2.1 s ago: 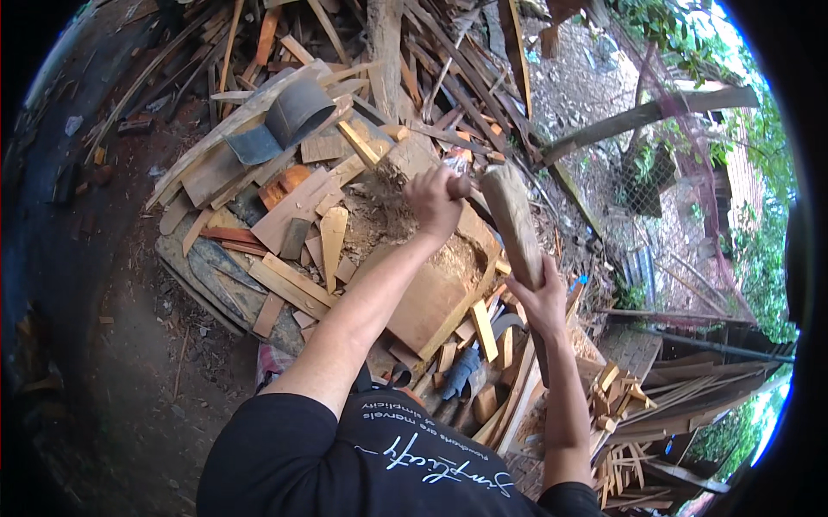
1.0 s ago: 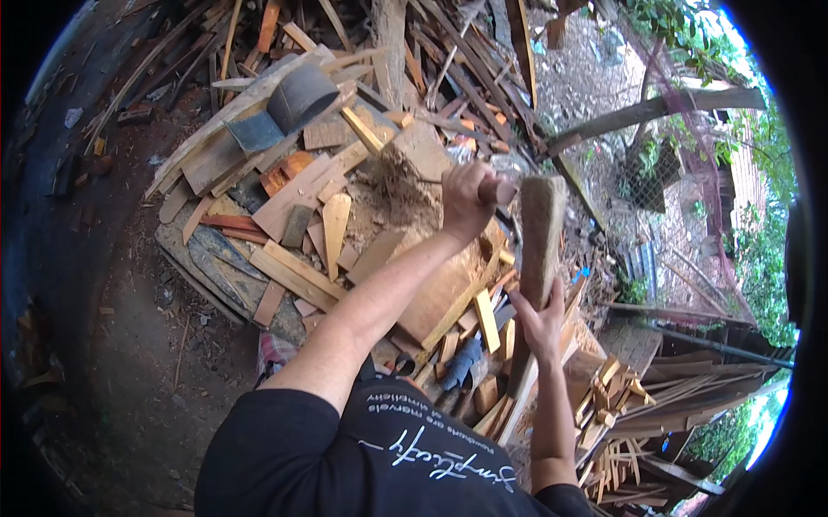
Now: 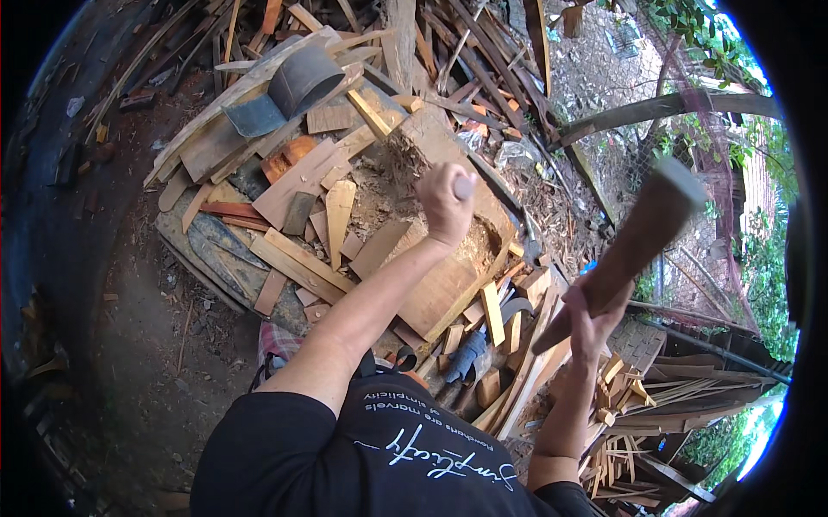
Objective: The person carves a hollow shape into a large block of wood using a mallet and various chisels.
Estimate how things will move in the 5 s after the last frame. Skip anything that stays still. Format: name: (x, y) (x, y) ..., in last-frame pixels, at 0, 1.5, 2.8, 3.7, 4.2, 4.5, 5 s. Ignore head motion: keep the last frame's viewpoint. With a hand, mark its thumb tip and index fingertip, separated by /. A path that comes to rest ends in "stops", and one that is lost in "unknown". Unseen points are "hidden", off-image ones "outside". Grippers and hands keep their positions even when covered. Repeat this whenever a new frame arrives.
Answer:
wooden club mallet: (625, 258) (626, 257) (559, 258) (555, 300) (609, 304) (556, 250) (645, 263)
wood-handled chisel: (445, 184) (481, 172) (448, 180) (471, 211) (465, 192) (463, 187) (469, 182)
left hand: (477, 176)/(463, 182) (517, 162)/(502, 163) (482, 172)/(465, 177) (516, 214)/(494, 211) (511, 188)/(491, 187) (505, 180)/(485, 181) (510, 173)/(491, 177)
right hand: (571, 290)/(608, 264) (572, 279)/(597, 265) (530, 288)/(559, 270) (513, 323)/(536, 312) (543, 317)/(571, 304) (526, 290)/(560, 269) (571, 286)/(591, 273)

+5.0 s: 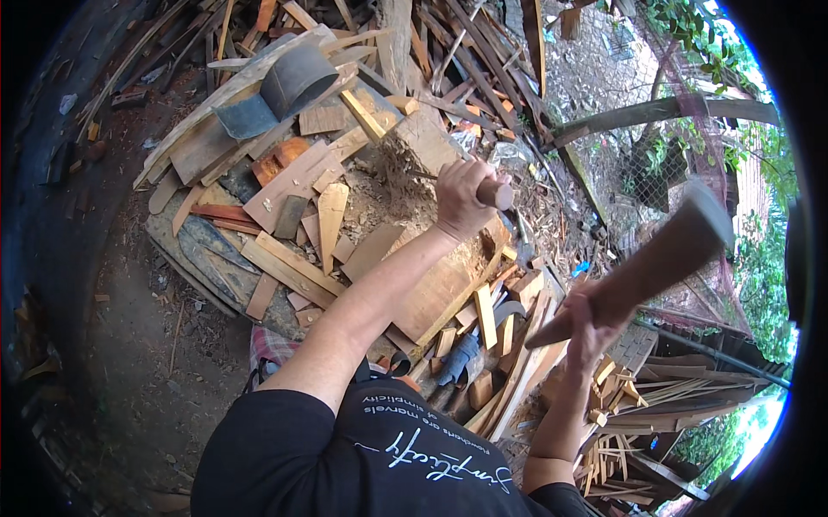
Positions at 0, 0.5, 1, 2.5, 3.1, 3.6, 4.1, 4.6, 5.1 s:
wooden club mallet: (642, 273) (577, 254) (651, 319) (553, 269) (648, 301) (611, 260) (567, 247) (580, 244) (618, 266)
wood-handled chisel: (466, 187) (464, 204) (479, 192) (483, 198) (487, 196) (495, 185) (492, 185) (449, 193) (478, 202)
left hand: (507, 179)/(489, 184) (504, 194)/(486, 199) (525, 183)/(508, 187) (521, 195)/(510, 196) (518, 189)/(513, 186) (521, 177)/(518, 174) (518, 176)/(516, 174) (473, 187)/(470, 186) (516, 192)/(508, 195)
right hand: (567, 295)/(587, 282) (537, 296)/(569, 277) (565, 316)/(593, 298) (533, 307)/(558, 286) (583, 302)/(605, 286) (571, 283)/(584, 272) (553, 280)/(579, 256) (554, 284)/(584, 259) (569, 294)/(604, 277)

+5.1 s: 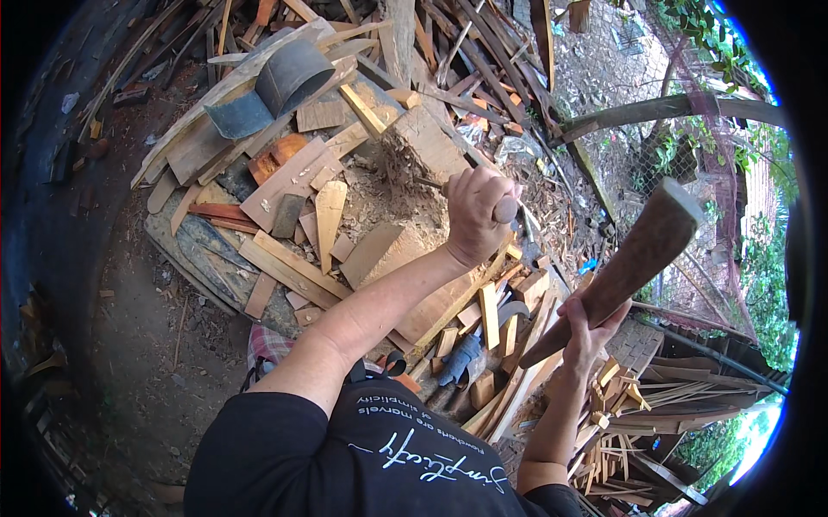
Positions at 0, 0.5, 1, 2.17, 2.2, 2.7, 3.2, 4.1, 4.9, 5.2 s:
wooden club mallet: (625, 273) (650, 354) (543, 261) (614, 301) (589, 281) (560, 265) (482, 325) (613, 381) (614, 361) (526, 296)
wood-handled chisel: (477, 202) (463, 204) (469, 198) (466, 186) (466, 187) (402, 195) (398, 207) (473, 222) (471, 224) (466, 216)
left hand: (519, 191)/(510, 195) (508, 200)/(491, 199) (505, 194)/(490, 194) (493, 184)/(488, 182) (491, 183)/(485, 182) (424, 188)/(433, 189) (417, 217)/(424, 208) (508, 231)/(495, 226) (506, 236)/(495, 226) (498, 234)/(494, 222)
right hand: (572, 300)/(609, 283) (581, 323)/(594, 304) (535, 301)/(557, 281) (545, 307)/(565, 290) (530, 302)/(552, 283) (522, 304)/(555, 285) (455, 357)/(479, 337) (546, 364)/(572, 359) (549, 367)/(575, 350) (511, 335)/(538, 321)

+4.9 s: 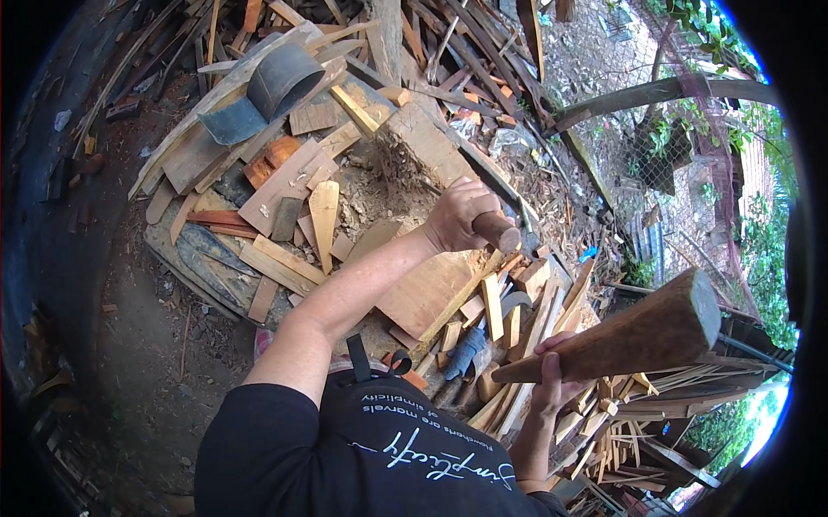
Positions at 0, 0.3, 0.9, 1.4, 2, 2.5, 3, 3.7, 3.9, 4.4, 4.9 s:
wooden club mallet: (618, 345) (527, 285) (610, 304) (601, 312) (567, 351) (499, 297) (520, 314) (656, 291) (536, 249) (522, 273) (577, 298)
wood-handled chisel: (468, 216) (463, 209) (418, 208) (460, 219) (459, 217) (423, 209) (451, 217) (451, 189) (452, 196) (418, 206) (484, 226)
left hand: (503, 226)/(492, 216) (495, 224)/(491, 213) (452, 206)/(441, 204) (498, 226)/(479, 220) (483, 234)/(480, 219) (455, 224)/(453, 213) (493, 226)/(473, 219) (489, 181)/(472, 184) (487, 182)/(469, 184) (452, 193)/(440, 199) (522, 225)/(510, 224)
right hand: (554, 354)/(579, 336) (514, 325)/(540, 309) (546, 322)/(572, 308) (538, 334)/(576, 316) (500, 336)/(524, 320) (482, 326)/(508, 310) (485, 348)/(522, 325) (572, 300)/(607, 281) (524, 290)/(554, 261) (501, 304)/(532, 280) (533, 336)/(571, 313)

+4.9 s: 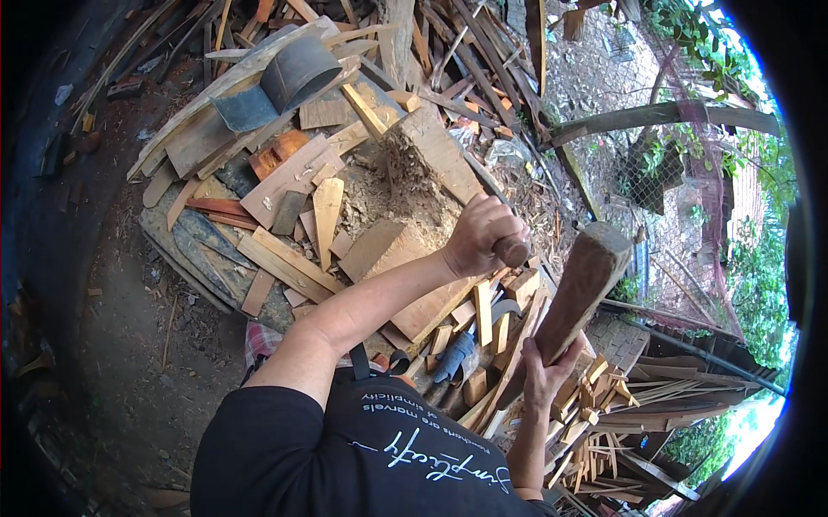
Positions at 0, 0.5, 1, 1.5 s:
wooden club mallet: (571, 306) (661, 329) (648, 308) (676, 332)
wood-handled chisel: (489, 233) (502, 203) (501, 204) (501, 197)
left hand: (524, 234)/(514, 233) (540, 201)/(529, 200) (531, 212)/(528, 204) (531, 200)/(528, 193)
right hand: (528, 341)/(565, 321) (612, 332)/(649, 315) (604, 321)/(642, 307) (635, 323)/(654, 311)

